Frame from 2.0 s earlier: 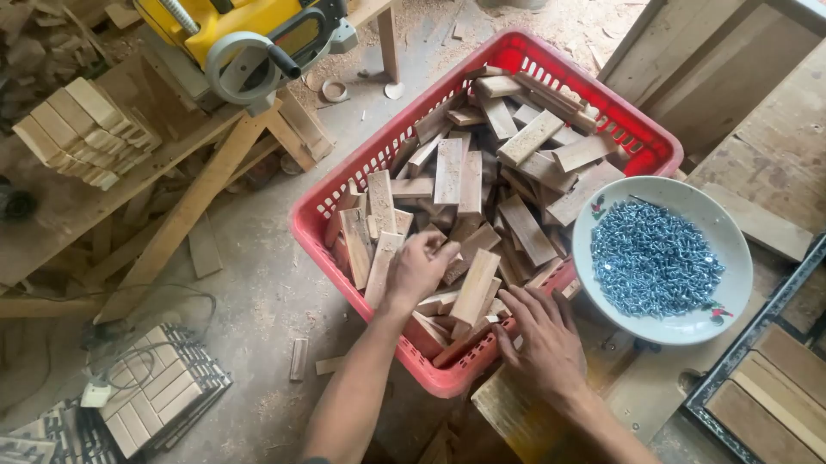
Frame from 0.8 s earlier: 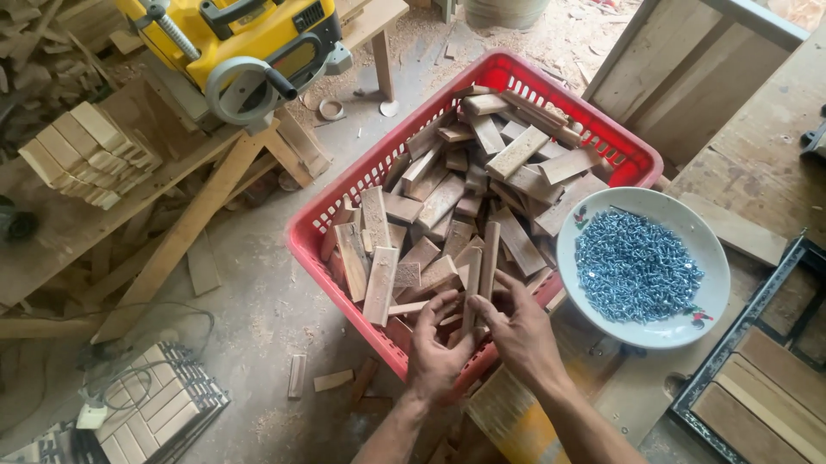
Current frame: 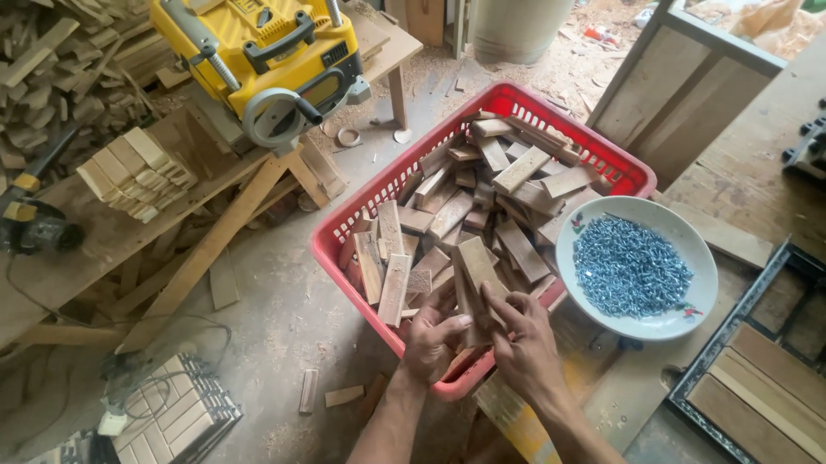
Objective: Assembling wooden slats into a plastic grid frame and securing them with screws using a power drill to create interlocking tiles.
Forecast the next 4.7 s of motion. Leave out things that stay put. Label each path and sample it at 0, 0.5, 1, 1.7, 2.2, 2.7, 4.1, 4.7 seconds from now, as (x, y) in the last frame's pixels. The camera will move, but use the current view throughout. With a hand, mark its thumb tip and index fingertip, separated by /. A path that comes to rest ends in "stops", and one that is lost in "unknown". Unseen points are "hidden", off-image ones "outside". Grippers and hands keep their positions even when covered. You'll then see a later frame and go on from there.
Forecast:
reddish-brown wooden slat: (465, 296) (467, 299) (462, 294) (459, 308) (466, 312) (468, 317) (521, 326) (537, 348)
brown wooden slat: (484, 277) (490, 282) (558, 316) outside outside outside stops
left hand: (468, 317)/(466, 274) (462, 309)/(467, 279) (446, 295)/(452, 274) (445, 322)/(448, 300) (455, 328)/(456, 303) (467, 340)/(459, 297) (520, 261)/(502, 255) (533, 261)/(500, 251)
right hand: (495, 327)/(486, 283) (487, 331)/(490, 292) (589, 344)/(549, 308) outside outside outside/(814, 436) (528, 352)/(522, 344) (543, 372)/(536, 358)

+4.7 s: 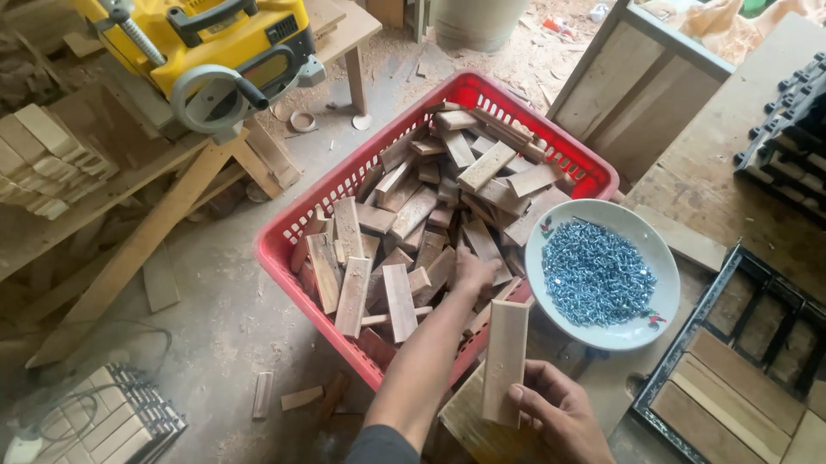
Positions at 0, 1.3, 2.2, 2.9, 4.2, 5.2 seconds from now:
reddish-brown wooden slat: (506, 362) (750, 422) outside outside stops
pale wooden slat: hidden (755, 394) (802, 430) outside outside outside
left hand: (498, 261)/(465, 250) (751, 410)/(750, 372) (787, 451)/(796, 417) outside outside (440, 270)/(442, 256)
right hand: (512, 387)/(504, 369) (747, 458)/(776, 413) outside outside (775, 441)/(817, 403) (538, 398)/(531, 356)

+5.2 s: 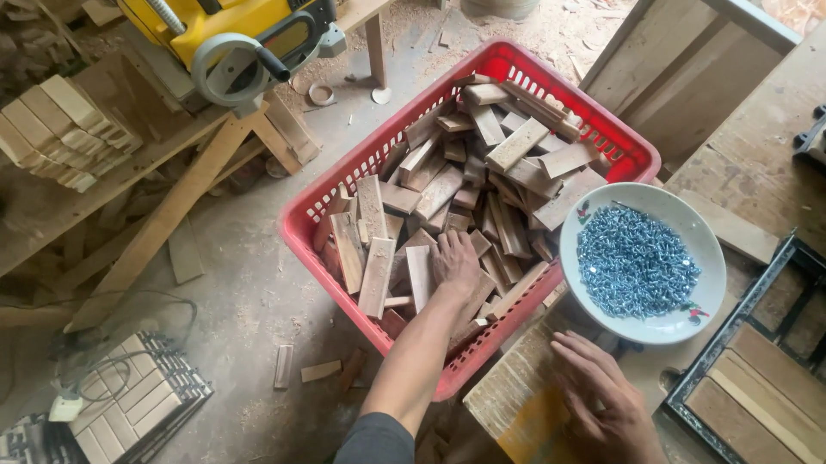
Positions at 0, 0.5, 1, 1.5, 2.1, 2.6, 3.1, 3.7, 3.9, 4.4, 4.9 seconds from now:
dark brown wooden slat: hidden hidden (450, 242) (547, 277) (782, 421) outside outside outside outside (811, 316) outside
light tan wooden slat: hidden hidden hidden (467, 339) (636, 388) (728, 431) (742, 436) (742, 437) (743, 437) (734, 400) (800, 374)
left hand: (461, 252)/(463, 238) (485, 231)/(479, 223) (488, 224)/(473, 203) (496, 305)/(497, 288) (665, 328)/(675, 308) (789, 404)/(749, 351) (795, 405)/(746, 356) (791, 404)/(748, 359) (815, 413)/(755, 364) (807, 386)/(776, 330) outside/(823, 304)
right hand: (563, 387)/(557, 345) (555, 389)/(547, 351) (552, 382)/(546, 350) (535, 298)/(516, 271) (788, 429)/(781, 380) (793, 321)/outside outside outside outside outside outside

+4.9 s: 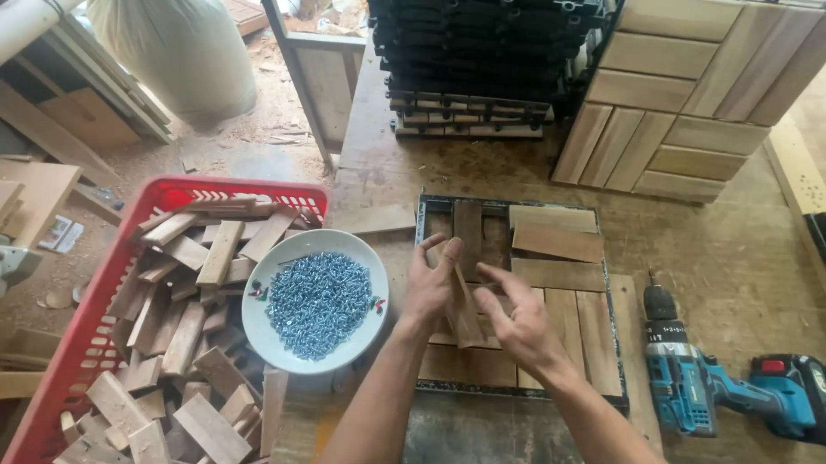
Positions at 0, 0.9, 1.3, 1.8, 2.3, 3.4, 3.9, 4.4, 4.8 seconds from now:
light tan wooden slat: (456, 296) (502, 256) (501, 264) (499, 243) stops
left hand: (461, 235)/(445, 235) (488, 240)/(473, 205) (497, 218)/(490, 224) (482, 221)/(460, 190) (469, 205)/(469, 194) (496, 229)/(488, 205) (509, 230)/(497, 204) (548, 382)/(514, 306) outside/(463, 431)
right hand: (475, 294)/(475, 266) (497, 287)/(524, 265) (496, 288)/(516, 266) (489, 265)/(525, 249) (491, 261)/(515, 237) (520, 241)/(519, 234) (525, 251)/(532, 230) (519, 293)/(525, 254) (470, 375)/(485, 323)

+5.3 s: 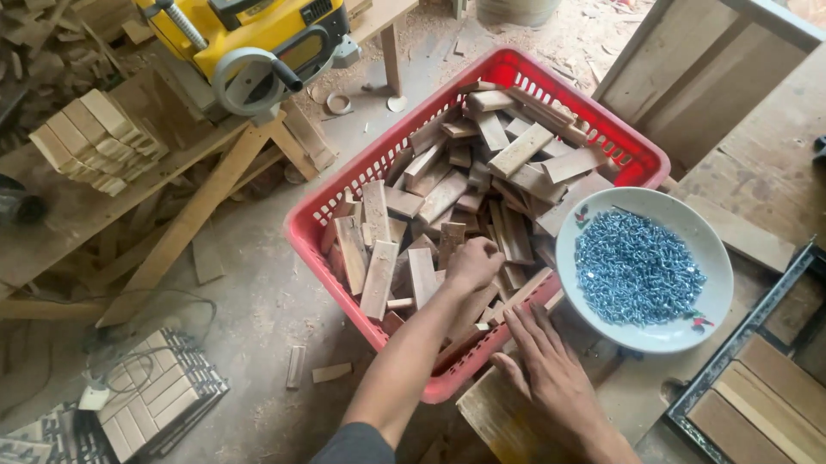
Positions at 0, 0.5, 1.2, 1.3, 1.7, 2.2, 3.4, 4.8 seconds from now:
cream wooden slat: hidden hidden hidden hidden hidden hidden (568, 298) (775, 296)
left hand: (500, 253)/(499, 252) (524, 252)/(483, 229) (507, 239)/(504, 221) (528, 242)/(490, 209) (528, 244)/(498, 211) (510, 235)/(482, 214) (460, 268)/(429, 230) outside
right hand: (499, 364)/(509, 311) (497, 365)/(503, 317) (499, 363)/(505, 322) (503, 364)/(507, 323) (503, 361)/(507, 320) (495, 327)/(505, 297) (603, 318)/(589, 282) (734, 359)/(759, 336)

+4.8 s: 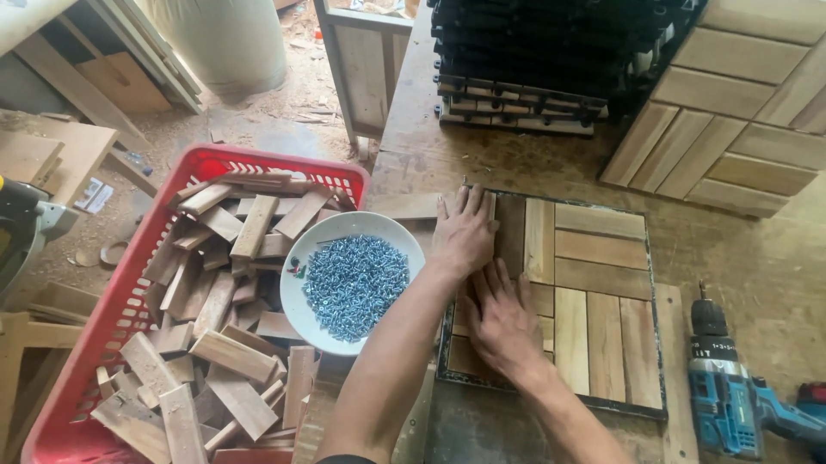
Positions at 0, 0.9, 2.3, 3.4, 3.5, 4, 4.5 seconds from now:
black plastic grid frame: hidden hidden outside outside outside (577, 78) (591, 334)
left hand: (496, 226)/(490, 194) (570, 435)/(560, 334) (578, 393)/(532, 301) outside outside (525, 213)/(503, 178) (465, 315)/(470, 292)
right hand: (458, 301)/(469, 270) (592, 413)/(614, 360) (591, 310)/(620, 275) outside outside (603, 266)/(620, 248) (694, 440)/(684, 386)

